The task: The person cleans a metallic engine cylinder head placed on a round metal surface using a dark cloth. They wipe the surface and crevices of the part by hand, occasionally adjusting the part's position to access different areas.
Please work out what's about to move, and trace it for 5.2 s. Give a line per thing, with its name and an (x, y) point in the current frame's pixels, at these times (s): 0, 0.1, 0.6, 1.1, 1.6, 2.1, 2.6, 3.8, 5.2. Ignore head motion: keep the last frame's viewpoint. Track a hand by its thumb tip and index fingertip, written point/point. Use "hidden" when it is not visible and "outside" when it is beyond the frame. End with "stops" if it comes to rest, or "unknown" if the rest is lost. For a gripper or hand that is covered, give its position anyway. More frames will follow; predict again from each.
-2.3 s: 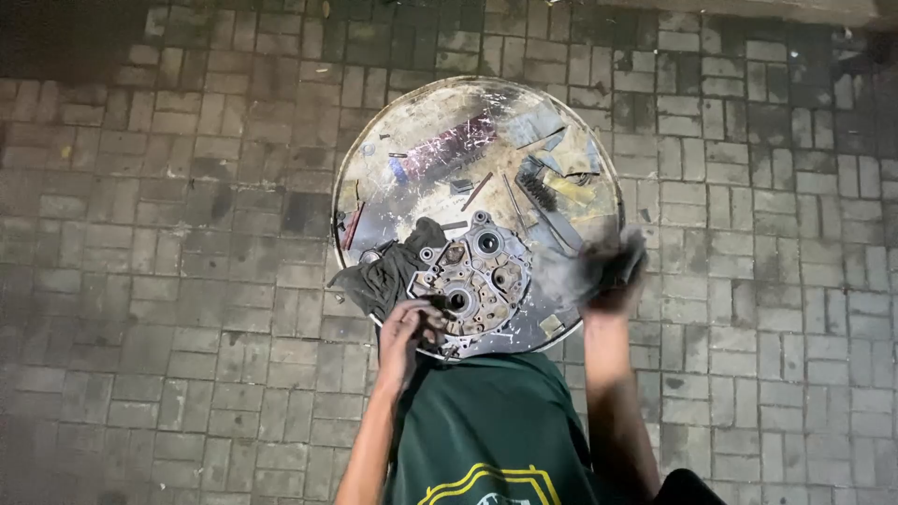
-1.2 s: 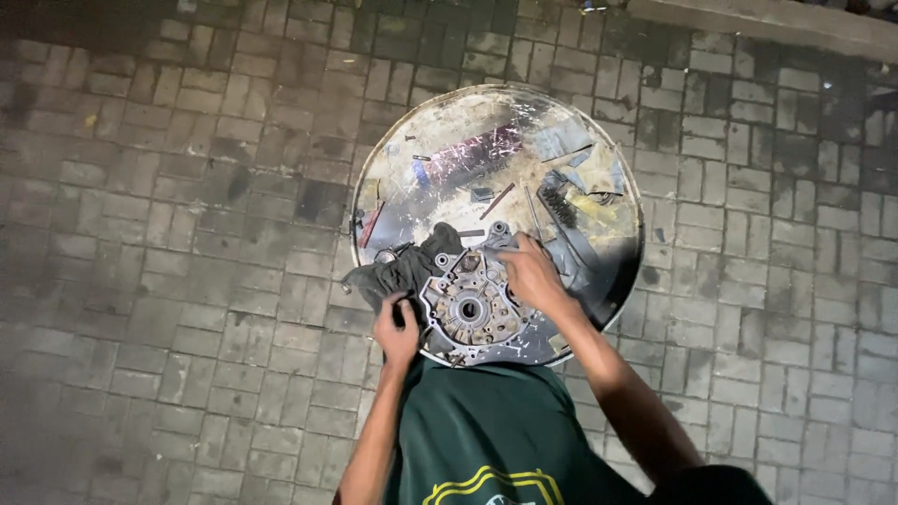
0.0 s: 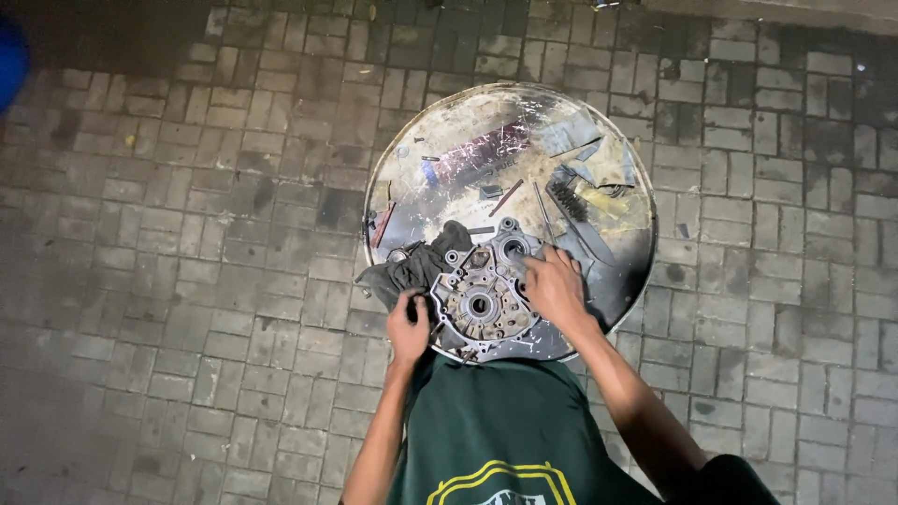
light grey rag: (540, 264) (545, 258) (529, 281) (530, 353) (501, 364) (460, 370) (431, 370) (392, 267) (416, 182)
left hand: (421, 296)/(420, 290) (420, 300)/(422, 292) (417, 304)/(421, 295) (458, 334)/(470, 309) (458, 347)/(469, 369) (445, 347)/(453, 343) (405, 381)/(434, 339) (390, 270)/(381, 240) (429, 284)/(431, 288)
right hand: (524, 274)/(519, 269) (523, 267)/(520, 262) (530, 271)/(520, 260) (533, 315)/(535, 299) (527, 348)/(533, 328) (468, 382)/(490, 350) (447, 364)/(454, 364) (470, 349)/(469, 337) (516, 336)/(521, 359)

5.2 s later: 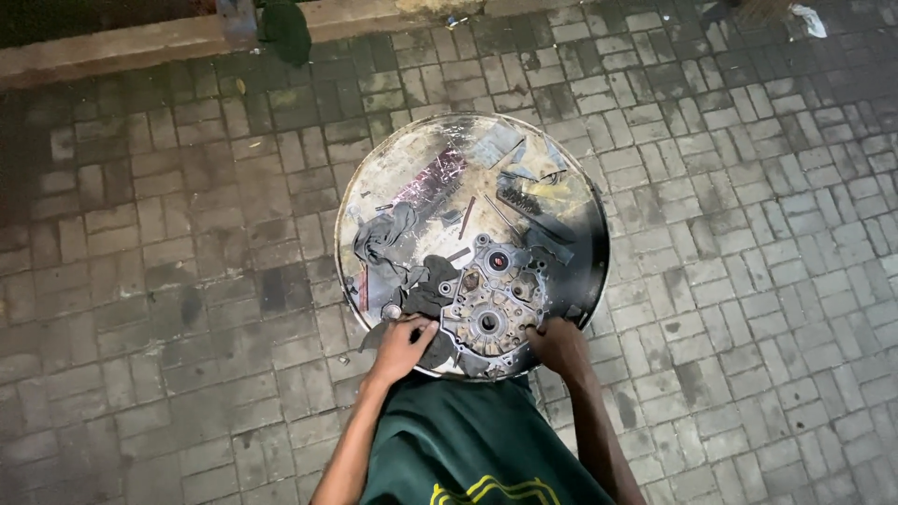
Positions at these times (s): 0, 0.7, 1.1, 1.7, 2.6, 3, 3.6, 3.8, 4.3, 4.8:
small grey sandpaper piece: (449, 217) (449, 217) (449, 217) (448, 217) (481, 314) (526, 327) (577, 292) (561, 266) (557, 267) (555, 261)
left hand: (438, 322)/(438, 325) (405, 282)/(401, 260) (406, 245)/(409, 225) (444, 224)/(442, 221) (468, 332)/(471, 323) (418, 296)/(421, 288) (427, 293)/(426, 289) (426, 292)/(425, 289) (427, 293)/(423, 294) (417, 299)/(414, 296)
right hand: (528, 335)/(542, 353) (528, 336)/(537, 351) (519, 335)/(529, 353) (524, 339)/(531, 352) (487, 306)/(478, 309) (526, 328)/(519, 322) (572, 284)/(567, 281) (556, 262)/(563, 279) (554, 266)/(550, 268) (549, 265)/(549, 268)

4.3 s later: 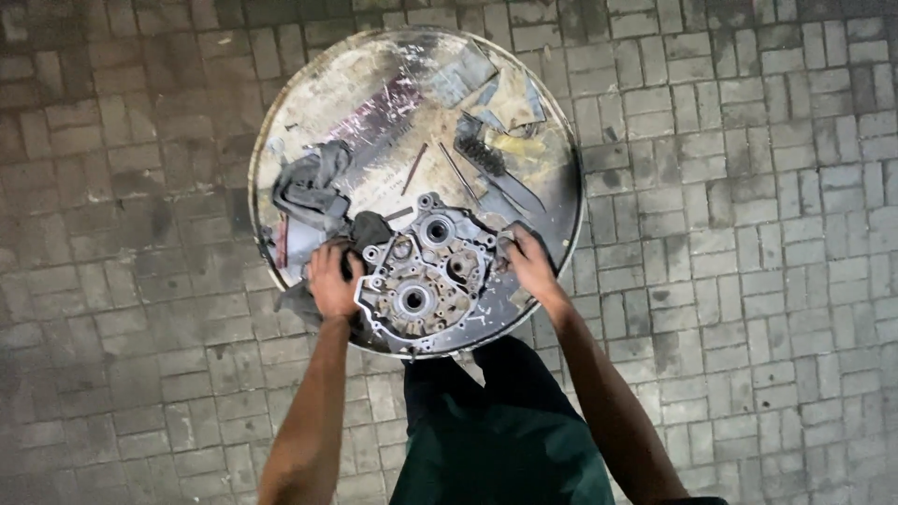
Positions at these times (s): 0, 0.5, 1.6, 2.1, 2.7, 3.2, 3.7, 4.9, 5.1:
small grey sandpaper piece: (508, 241) (500, 239) (498, 238) (504, 235) (498, 233) (499, 234) (499, 228) stops
right hand: (505, 239)/(502, 240) (492, 241)/(493, 245) (491, 235)/(495, 243) (499, 229)/(500, 230) (490, 233)/(495, 228) (498, 231)/(500, 235) (491, 227)/(495, 234) stops

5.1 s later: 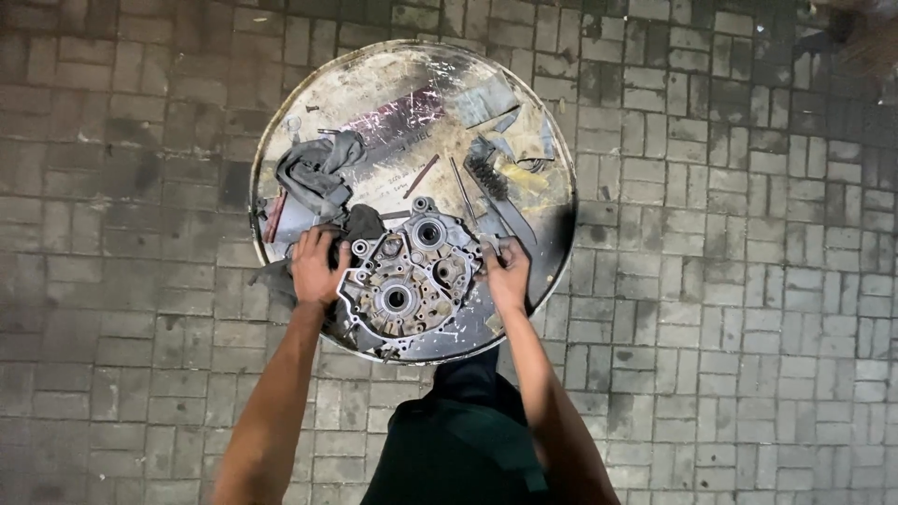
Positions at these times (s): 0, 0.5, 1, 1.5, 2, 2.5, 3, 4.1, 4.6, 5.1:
left hand: (348, 243)/(337, 243) (346, 243)/(335, 242) (344, 242)/(335, 242) (359, 251)/(337, 242) (360, 251)/(339, 243) (363, 250)/(337, 244) (366, 251)/(344, 243) (350, 237)/(339, 238) (400, 252)/(377, 235) (469, 322)/(415, 261)
right hand: (486, 242)/(489, 247) (485, 242)/(488, 249) (481, 250)/(486, 260) (486, 237)/(489, 241) (482, 236)/(484, 240) (481, 231)/(490, 235) (483, 222)/(488, 228) (485, 256)/(484, 260) stops

